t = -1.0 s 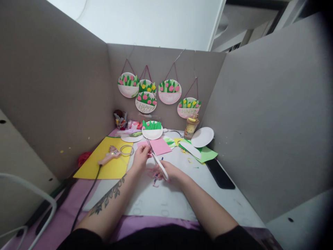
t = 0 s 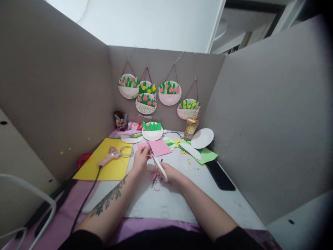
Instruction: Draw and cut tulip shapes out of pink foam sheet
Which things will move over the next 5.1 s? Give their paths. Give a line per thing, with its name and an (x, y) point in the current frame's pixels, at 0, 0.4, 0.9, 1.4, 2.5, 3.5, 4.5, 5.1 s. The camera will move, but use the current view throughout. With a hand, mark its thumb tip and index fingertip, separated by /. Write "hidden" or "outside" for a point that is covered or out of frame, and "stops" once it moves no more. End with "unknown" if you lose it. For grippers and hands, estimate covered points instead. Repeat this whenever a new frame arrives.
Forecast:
white-handled scissors: (157, 162) (157, 161) (158, 161) (159, 162) (159, 162) (160, 163) (176, 153) (183, 156)
small pink foam tulip piece: (149, 153) (149, 153) (149, 153) (149, 153) (149, 153) (148, 152) (155, 156) (162, 156)
left hand: (150, 148)/(150, 152) (150, 147)/(150, 151) (150, 147)/(149, 151) (151, 148)/(148, 152) (150, 150)/(148, 153) (149, 152)/(147, 154) (156, 153)/(153, 153) (164, 158)/(162, 162)
right hand: (155, 171)/(155, 172) (156, 172)/(155, 173) (158, 173)/(158, 173) (160, 174)/(160, 172) (162, 175)/(161, 173) (165, 175)/(163, 174) (178, 157)/(181, 155) (164, 156)/(164, 157)

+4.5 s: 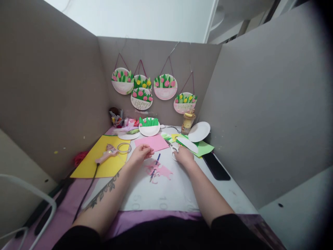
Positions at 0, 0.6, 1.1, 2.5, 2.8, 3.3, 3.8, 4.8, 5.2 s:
white-handled scissors: (173, 148) (180, 150) stops
small pink foam tulip piece: (152, 151) (159, 152) (160, 152) hidden hidden hidden (157, 154) hidden hidden
small pink foam tulip piece: hidden hidden hidden (165, 152) (162, 158) (161, 160) stops
left hand: (152, 148)/(150, 149) (161, 153)/(160, 157) (161, 156)/(159, 156) (158, 155)/(157, 158) (157, 160)/(155, 163) (156, 156)/(154, 160) (159, 156)/(158, 159) (156, 162)/(160, 164) (157, 164)/(159, 166)
right hand: (175, 151)/(178, 150) (161, 151)/(161, 152) (162, 152)/(163, 153) (165, 151)/(165, 152) (164, 157)/(164, 158) (162, 156)/(161, 155) (160, 155)/(159, 156) (161, 158)/(161, 161) (164, 156)/(159, 156)

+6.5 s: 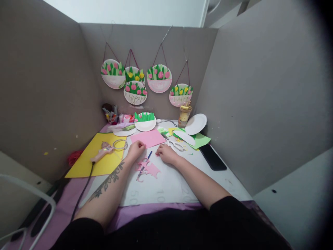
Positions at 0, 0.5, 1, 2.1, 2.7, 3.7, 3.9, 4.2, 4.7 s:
small pink foam tulip piece: (145, 147) (155, 146) (154, 147) (155, 146) (155, 146) (155, 145) (151, 144) (155, 146) (154, 147)
left hand: (145, 146)/(144, 147) (154, 149)/(153, 147) (155, 149)/(153, 147) (156, 148)/(154, 147) (156, 147)/(154, 147) (156, 146)/(148, 145) (153, 144)/(144, 144) (155, 146)/(147, 145) (155, 147)/(150, 142)
right hand: (160, 153)/(156, 156) (161, 147)/(157, 145) (156, 150)/(155, 151) (157, 146)/(158, 146) (157, 146)/(158, 146) (157, 145)/(161, 144) (162, 141)/(165, 140) (157, 146)/(158, 149) (156, 148)/(157, 149)

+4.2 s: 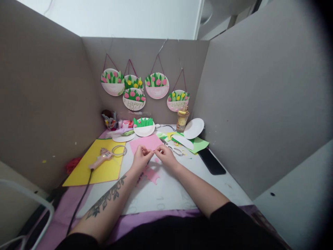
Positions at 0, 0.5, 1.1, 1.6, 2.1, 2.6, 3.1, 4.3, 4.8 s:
white-handled scissors: (175, 151) (175, 151) (175, 151) (169, 147) (169, 144) (151, 159) stops
small pink foam tulip piece: (153, 151) (153, 152) (154, 151) (149, 150) (148, 148) (142, 147) stops
left hand: (154, 152)/(146, 150) (154, 153)/(149, 147) (154, 150)/(153, 152) (150, 149)/(149, 151) (148, 147)/(145, 145) (142, 145)/(140, 144) (141, 145)/(140, 146) stops
right hand: (155, 151)/(157, 154) (155, 153)/(156, 155) (155, 153)/(156, 154) (170, 153)/(174, 147) (170, 149)/(171, 151) (153, 168)/(153, 165) (149, 168)/(150, 166) stops

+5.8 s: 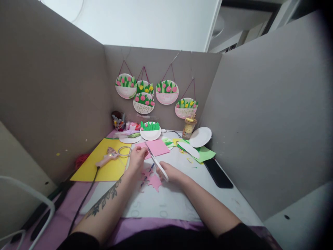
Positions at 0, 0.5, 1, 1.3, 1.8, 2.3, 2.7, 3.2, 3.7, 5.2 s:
white-handled scissors: (157, 162) (157, 163) (157, 163) (157, 163) (158, 163) (158, 163) (158, 163) (158, 163) (158, 163) (178, 154)
small pink foam tulip piece: (147, 151) (146, 151) (145, 150) (145, 150) (145, 151) (145, 150) (145, 150) (145, 151) (146, 151) (162, 163)
left hand: (147, 149)/(143, 151) (147, 149)/(143, 150) (146, 149)/(141, 150) (146, 149)/(141, 150) (145, 149)/(141, 149) (146, 150)/(140, 148) (146, 149)/(140, 148) (146, 149)/(141, 149) (147, 150)/(141, 149) (162, 165)/(161, 159)
right hand: (155, 173)/(157, 172) (155, 172)/(158, 172) (158, 172)/(159, 172) (158, 173)/(159, 173) (158, 173)/(159, 172) (160, 174)/(160, 172) (161, 174)/(160, 172) (159, 173)/(160, 172) (161, 174)/(160, 172) (165, 160)/(167, 163)

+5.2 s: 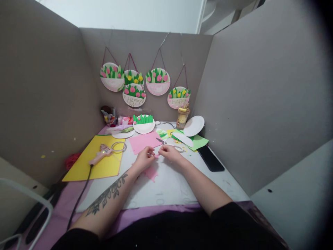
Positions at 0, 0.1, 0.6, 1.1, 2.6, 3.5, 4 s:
left hand: (156, 157)/(155, 152) (157, 157)/(156, 157) (155, 156)/(156, 158) (150, 157)/(154, 158) (154, 162)/(156, 165) stops

